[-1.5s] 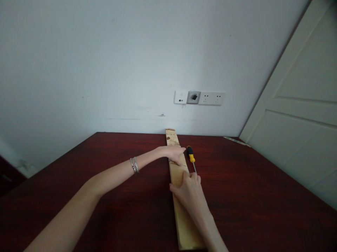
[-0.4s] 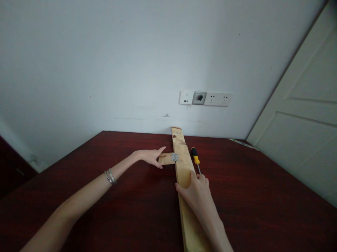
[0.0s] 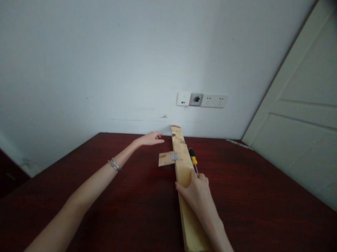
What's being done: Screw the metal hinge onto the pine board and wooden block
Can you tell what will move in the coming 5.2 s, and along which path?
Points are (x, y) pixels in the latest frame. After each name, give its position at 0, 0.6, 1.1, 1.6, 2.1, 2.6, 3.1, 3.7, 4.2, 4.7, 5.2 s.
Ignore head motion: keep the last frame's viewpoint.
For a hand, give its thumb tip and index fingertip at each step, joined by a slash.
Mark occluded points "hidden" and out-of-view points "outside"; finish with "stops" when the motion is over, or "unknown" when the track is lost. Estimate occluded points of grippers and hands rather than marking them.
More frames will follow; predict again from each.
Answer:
long pine board: (185, 175) (246, 173) (262, 184) (255, 182) stops
small wooden block with hinge: (166, 159) (219, 157) (232, 169) (228, 168) stops
yellow and black screwdriver: (194, 161) (194, 161) (194, 161) (194, 161) (194, 161) (194, 160) (194, 160) (209, 154) (219, 154) (230, 151) (245, 151)
left hand: (164, 143)/(164, 136) (174, 139)/(175, 135) (177, 143)/(180, 139) (177, 147)/(182, 145) (191, 148)/(189, 145) (196, 153)/(190, 151) (196, 153)/(192, 153) (210, 144)/(207, 143) (222, 145)/(212, 140) (220, 140)/(211, 139) (184, 139)/(183, 141)
right hand: (180, 182)/(189, 175) (250, 186)/(258, 175) (267, 195)/(272, 184) (260, 194)/(263, 182) (259, 195)/(261, 183) (258, 194)/(262, 182) (257, 195)/(262, 181) (236, 160)/(234, 160) (218, 153)/(219, 157) (227, 149)/(226, 150) (239, 148)/(241, 147)

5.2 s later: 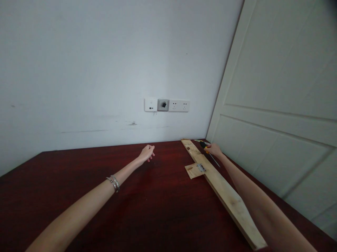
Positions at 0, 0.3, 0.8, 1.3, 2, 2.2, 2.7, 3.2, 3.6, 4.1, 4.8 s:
left hand: (154, 147)/(154, 149) (150, 148)/(150, 150) (150, 150)/(150, 153) (136, 152)/(137, 152) (130, 161)/(131, 157) (132, 161)/(132, 157) (132, 161)/(132, 157) (132, 160)/(132, 157) (132, 161)/(133, 158) (182, 170)/(179, 158) (197, 179)/(190, 168)
right hand: (203, 148)/(205, 146) (203, 152)/(204, 151) (203, 153)/(205, 153) (190, 137)/(190, 137) (147, 159)/(150, 154) (147, 160)/(150, 155) (149, 159)/(150, 157) (149, 158)/(150, 158) (164, 159)/(167, 148) unknown

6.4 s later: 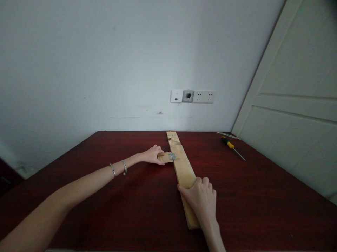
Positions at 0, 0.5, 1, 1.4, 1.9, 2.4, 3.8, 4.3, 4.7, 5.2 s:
yellow and black screwdriver: (231, 146) (231, 146) (231, 146) (231, 146) (231, 146) (231, 146) (222, 130) (187, 120) (174, 127) (172, 130)
left hand: (164, 166)/(163, 157) (163, 167)/(164, 156) (165, 163)/(167, 150) (166, 140)/(166, 140) (174, 140)/(174, 138) (172, 144)/(172, 139) (160, 144)/(163, 142) stops
right hand: (182, 184)/(196, 184) (182, 185)/(195, 185) (191, 179)/(204, 171) (205, 156)/(206, 155) (184, 167)/(182, 160) (180, 167)/(178, 162) (220, 132)/(222, 133) (186, 116)/(193, 102) (174, 124)/(179, 112) (172, 127)/(176, 116)

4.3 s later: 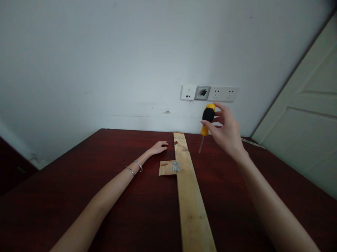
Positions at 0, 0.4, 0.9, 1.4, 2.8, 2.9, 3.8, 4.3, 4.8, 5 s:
yellow and black screwdriver: (205, 128) (187, 137) (184, 141) stops
right hand: (203, 121)/(213, 103) (186, 131)/(193, 115) (183, 134)/(188, 119) (182, 135)/(186, 121) (182, 136)/(185, 120) (182, 136)/(185, 121) (186, 138)/(181, 121) (179, 132)/(178, 126) (179, 133)/(176, 126) (181, 135)/(178, 127)

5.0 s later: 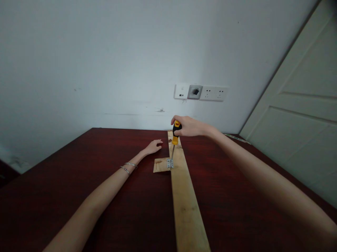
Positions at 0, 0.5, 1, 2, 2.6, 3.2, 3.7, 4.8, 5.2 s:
left hand: (160, 147)/(164, 143) (160, 147)/(164, 143) (161, 147)/(164, 143) (160, 147)/(164, 143) (161, 147)/(164, 143) (165, 178)/(167, 158) (164, 176)/(165, 161) stops
right hand: (175, 133)/(172, 126) (173, 130)/(175, 124) (178, 132)/(175, 120) (174, 133)/(177, 120) (175, 136)/(175, 121) (176, 136)/(175, 120) (175, 136)/(175, 119) (175, 136)/(175, 119) (172, 135)/(172, 122)

